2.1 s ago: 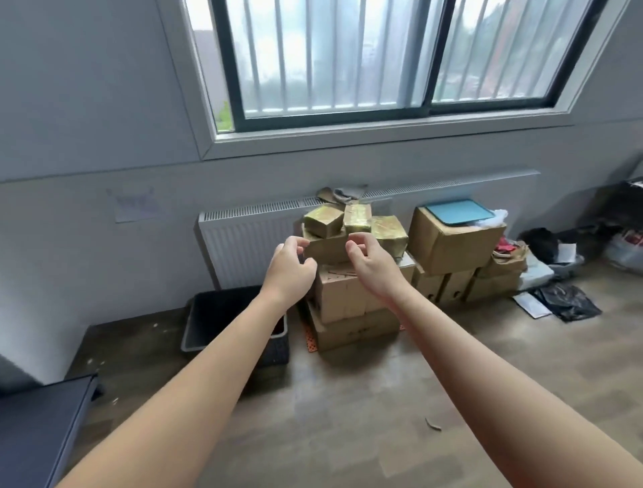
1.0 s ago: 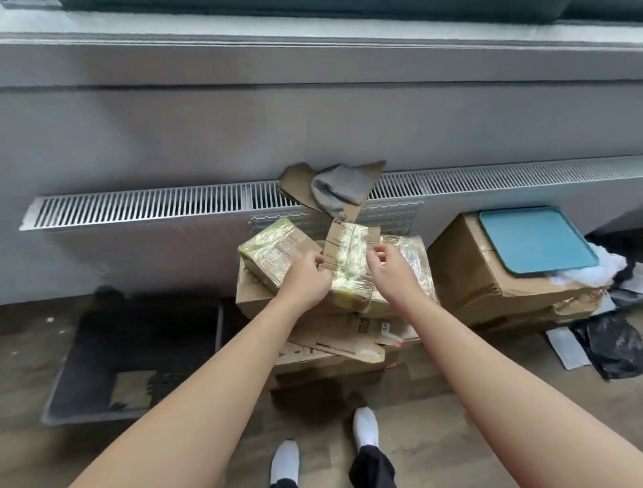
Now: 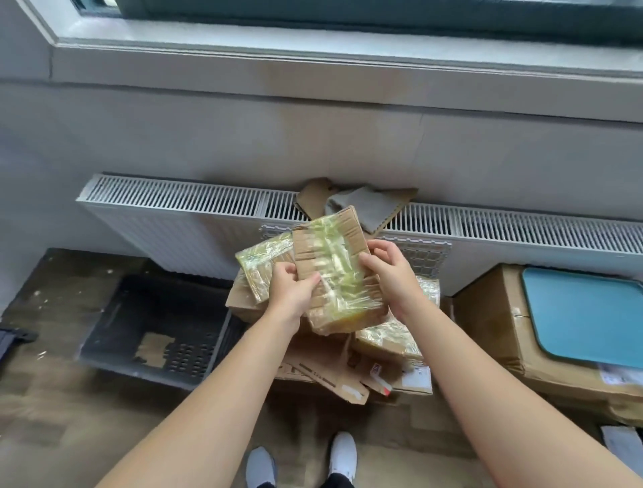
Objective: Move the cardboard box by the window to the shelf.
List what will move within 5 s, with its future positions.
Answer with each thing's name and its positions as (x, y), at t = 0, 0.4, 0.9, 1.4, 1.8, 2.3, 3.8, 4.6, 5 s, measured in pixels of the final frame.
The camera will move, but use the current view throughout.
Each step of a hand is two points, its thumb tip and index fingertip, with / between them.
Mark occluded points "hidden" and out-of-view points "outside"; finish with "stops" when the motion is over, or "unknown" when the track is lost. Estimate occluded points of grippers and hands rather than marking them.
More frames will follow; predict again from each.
narrow cardboard box with yellow tape: (337, 270) (274, 225) (190, 239) (59, 257) outside outside hidden hidden hidden
left hand: (317, 276)/(301, 269) (259, 223)/(255, 220) (154, 237)/(177, 232) outside/(20, 242) outside outside unknown
right hand: (357, 256)/(362, 245) (261, 231)/(285, 208) (213, 221)/(217, 185) (84, 246)/(83, 240) outside outside unknown

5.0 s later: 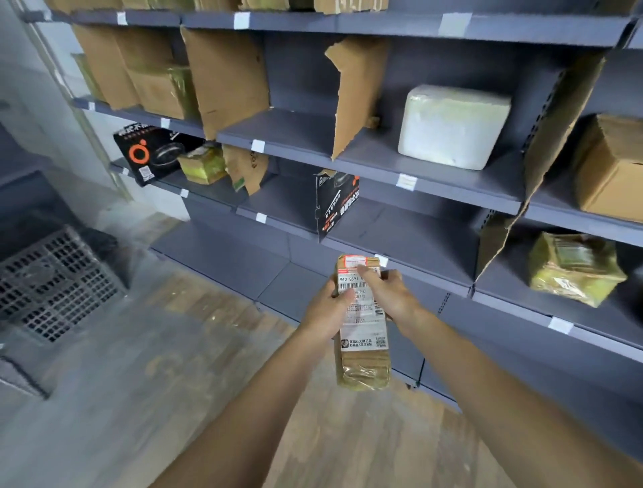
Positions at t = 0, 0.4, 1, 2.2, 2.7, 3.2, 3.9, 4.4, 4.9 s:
narrow cardboard box with yellow tape: (362, 322) (230, 253) (219, 213) (238, 184) (245, 173) (258, 169) (248, 162) (239, 163) hidden
left hand: (351, 290)/(355, 284) (240, 235)/(246, 233) (232, 224)/(238, 215) (251, 215)/(264, 197) (259, 200)/(261, 192) (266, 195)/(280, 184) (258, 191)/(269, 181) (279, 223)/(297, 215) outside
right hand: (353, 260)/(366, 274) (240, 228)/(249, 238) (250, 212)/(251, 219) (265, 207)/(270, 202) (264, 194)/(268, 196) (280, 189)/(282, 185) (278, 189)/(288, 190) (296, 229)/(309, 228) outside

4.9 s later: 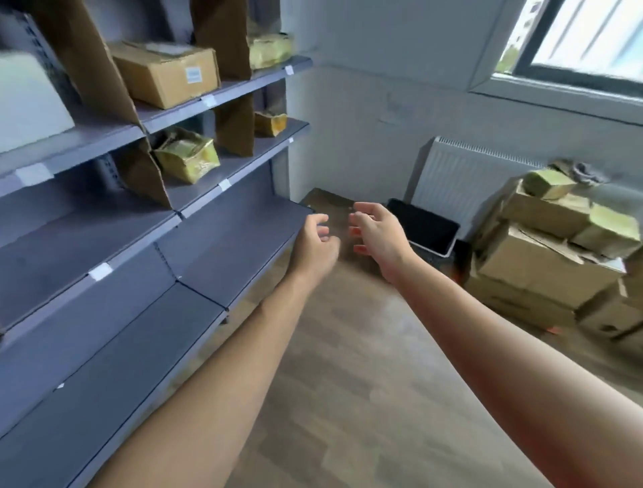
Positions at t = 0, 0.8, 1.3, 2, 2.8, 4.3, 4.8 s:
small square taped cardboard box: (549, 183) (549, 183) (549, 183) (550, 180) (544, 181) (566, 155) (556, 142)
left hand: (332, 236)/(326, 216) (571, 155)/(571, 146) (605, 147)/(603, 142) (562, 161)/(556, 162) (554, 169)/(554, 170) (592, 128)/(583, 133) (582, 117)/(570, 121)
right hand: (355, 217)/(351, 206) (599, 145)/(592, 146) (635, 141)/(629, 144) (595, 151)/(591, 156) (584, 154)/(580, 158) (601, 135)/(602, 138) (597, 119)/(591, 124)

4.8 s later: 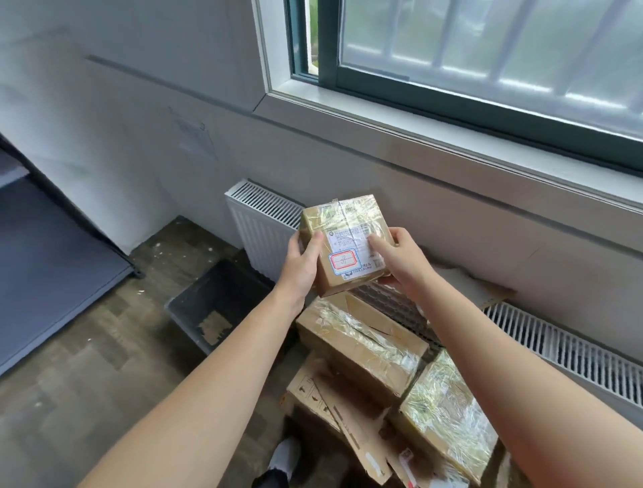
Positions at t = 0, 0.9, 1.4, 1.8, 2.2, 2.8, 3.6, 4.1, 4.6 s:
small square taped cardboard box: (347, 244) outside outside outside outside hidden hidden hidden hidden
left hand: (321, 232)/(318, 229) outside outside outside unknown
right hand: (369, 232)/(376, 233) outside outside outside outside unknown

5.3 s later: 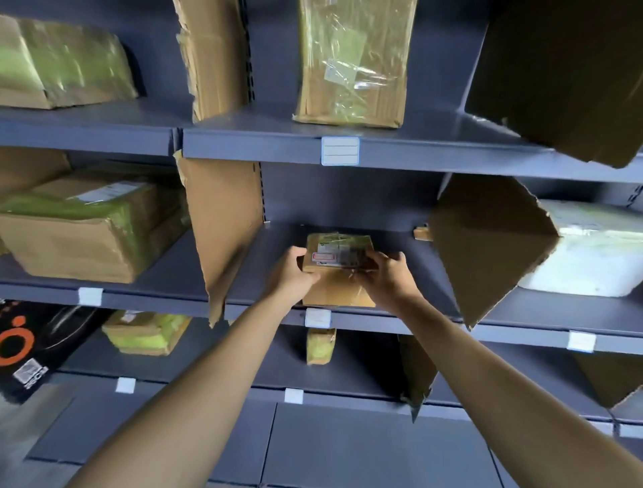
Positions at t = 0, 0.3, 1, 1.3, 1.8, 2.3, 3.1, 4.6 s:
small square taped cardboard box: (339, 269) (336, 253) (335, 251) (335, 251) hidden hidden hidden hidden
left hand: (318, 278)/(311, 258) (312, 258)/(315, 245) (412, 279)/(411, 262) (633, 386)/(633, 360) unknown
right hand: (356, 273)/(367, 250) (350, 258)/(363, 235) (435, 286)/(422, 283) outside unknown

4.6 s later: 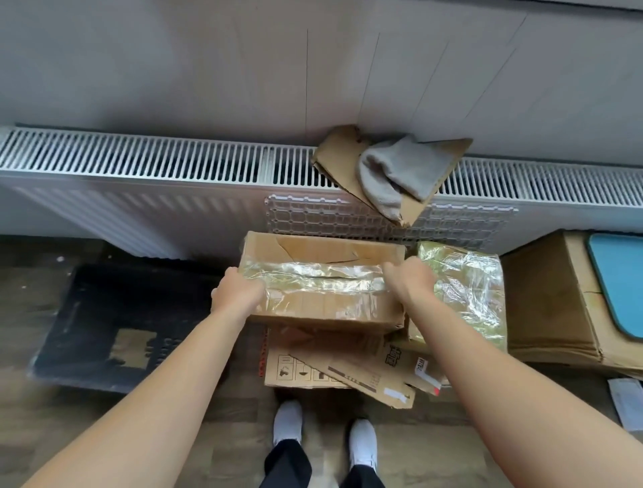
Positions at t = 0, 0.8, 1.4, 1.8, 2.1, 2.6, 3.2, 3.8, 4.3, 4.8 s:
large rectangular taped cardboard box: (321, 282) (311, 265) (316, 249) (301, 267) (295, 240) (288, 195) (222, 187) (39, 213) outside hidden
left hand: (260, 280)/(249, 277) (202, 236)/(188, 273) (258, 227)/(256, 236) (233, 262)/(248, 258) (207, 248)/(221, 238) (211, 229)/(249, 225) (110, 198)/(126, 175) outside outside unknown
right hand: (388, 264)/(393, 279) (412, 176)/(405, 198) (395, 208)/(415, 224) (371, 223)/(373, 238) (360, 199)/(363, 210) (354, 174)/(370, 154) (259, 172)/(299, 152) outside outside unknown

